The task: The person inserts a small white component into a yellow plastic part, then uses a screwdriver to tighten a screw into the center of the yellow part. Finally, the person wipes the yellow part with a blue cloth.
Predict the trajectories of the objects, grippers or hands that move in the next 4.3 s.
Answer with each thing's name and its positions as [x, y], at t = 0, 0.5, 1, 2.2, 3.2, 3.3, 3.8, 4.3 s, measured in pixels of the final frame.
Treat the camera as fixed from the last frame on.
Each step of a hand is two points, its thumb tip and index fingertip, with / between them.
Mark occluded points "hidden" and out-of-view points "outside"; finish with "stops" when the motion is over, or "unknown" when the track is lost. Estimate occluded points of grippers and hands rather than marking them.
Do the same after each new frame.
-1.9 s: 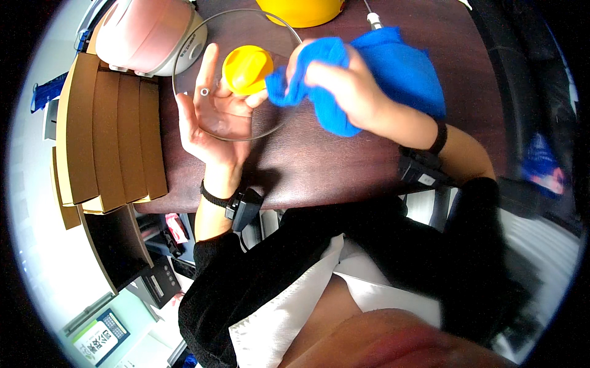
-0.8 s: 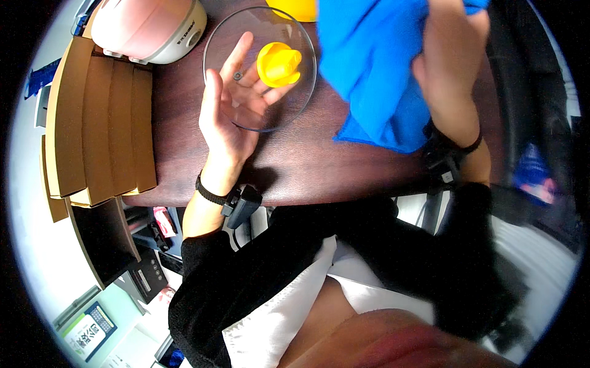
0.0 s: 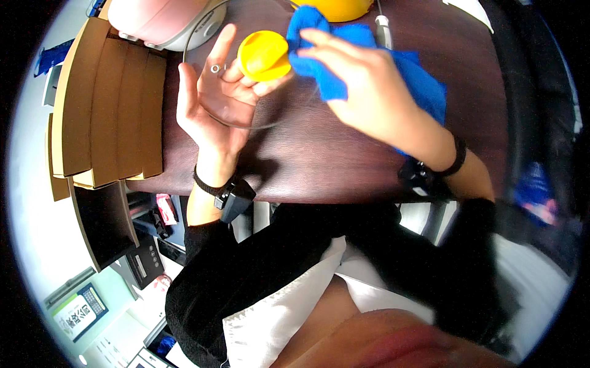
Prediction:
glass lid with yellow knob: [253, 61] [276, 58] [281, 28] [270, 65] [283, 97] [286, 108] [288, 80] [274, 65]
blue cloth: [369, 55] [347, 97] [354, 89] [356, 47] [290, 69] [290, 55] [379, 78] [393, 85]
left hand: [170, 69]/[233, 29] [192, 69]/[265, 36] [222, 71]/[282, 49] [184, 65]/[253, 32] [196, 59]/[281, 45] [198, 57]/[277, 40] [217, 48]/[292, 40] [207, 52]/[263, 33]
right hand: [323, 86]/[306, 58] [283, 147]/[261, 127] [284, 107]/[261, 85] [339, 56]/[318, 33] [289, 88]/[260, 70] [292, 103]/[263, 88] [409, 57]/[386, 49] [408, 72]/[401, 63]

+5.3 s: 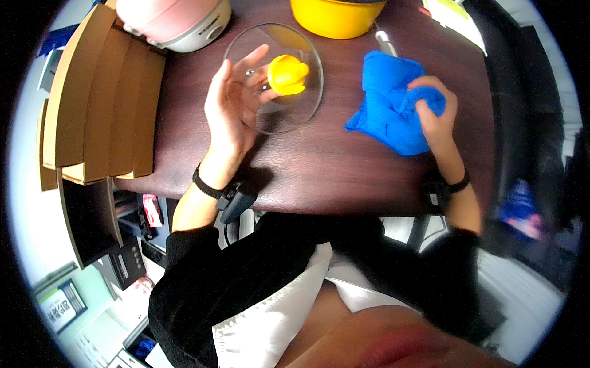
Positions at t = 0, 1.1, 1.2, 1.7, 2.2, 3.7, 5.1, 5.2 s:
glass lid with yellow knob: [275, 78] [271, 76] [271, 76] [281, 81] [341, 72] outside [266, 37] [262, 39]
blue cloth: [395, 103] [420, 112] [434, 134] stops
left hand: [223, 59]/[266, 49] [214, 61]/[259, 47] [216, 61]/[260, 47] [218, 76]/[278, 52] [318, 154]/[337, 108] [316, 115]/[319, 103] [259, 53]/[235, 33] [255, 52]/[236, 34]
right hand: [423, 97]/[416, 86] [426, 75]/[434, 63] [375, 93]/[392, 92] [299, 96]/[322, 74] [358, 43]/[324, 54] outside [263, 50]/[265, 59] [266, 54]/[270, 63]

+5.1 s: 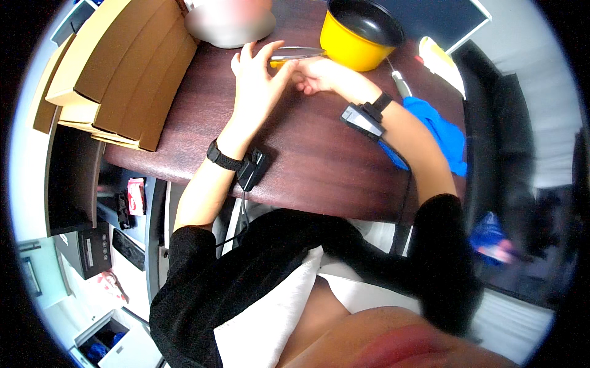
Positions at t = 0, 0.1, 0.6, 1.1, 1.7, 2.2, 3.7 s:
blue cloth: [433, 133] [433, 133] [433, 133] [433, 141] [458, 141] [463, 142] [547, 126]
left hand: [292, 64]/[277, 42] [288, 63]/[276, 44] [273, 71]/[261, 42] [381, 122]/[366, 90] [397, 81]/[387, 81] [401, 140]/[380, 110] [446, 141]/[460, 118]
right hand: [287, 66]/[286, 74] [288, 70]/[288, 78] [408, 116]/[426, 98] [436, 123]/[439, 123] [443, 125]/[450, 124] [425, 147]/[441, 132] [470, 89]/[469, 76]

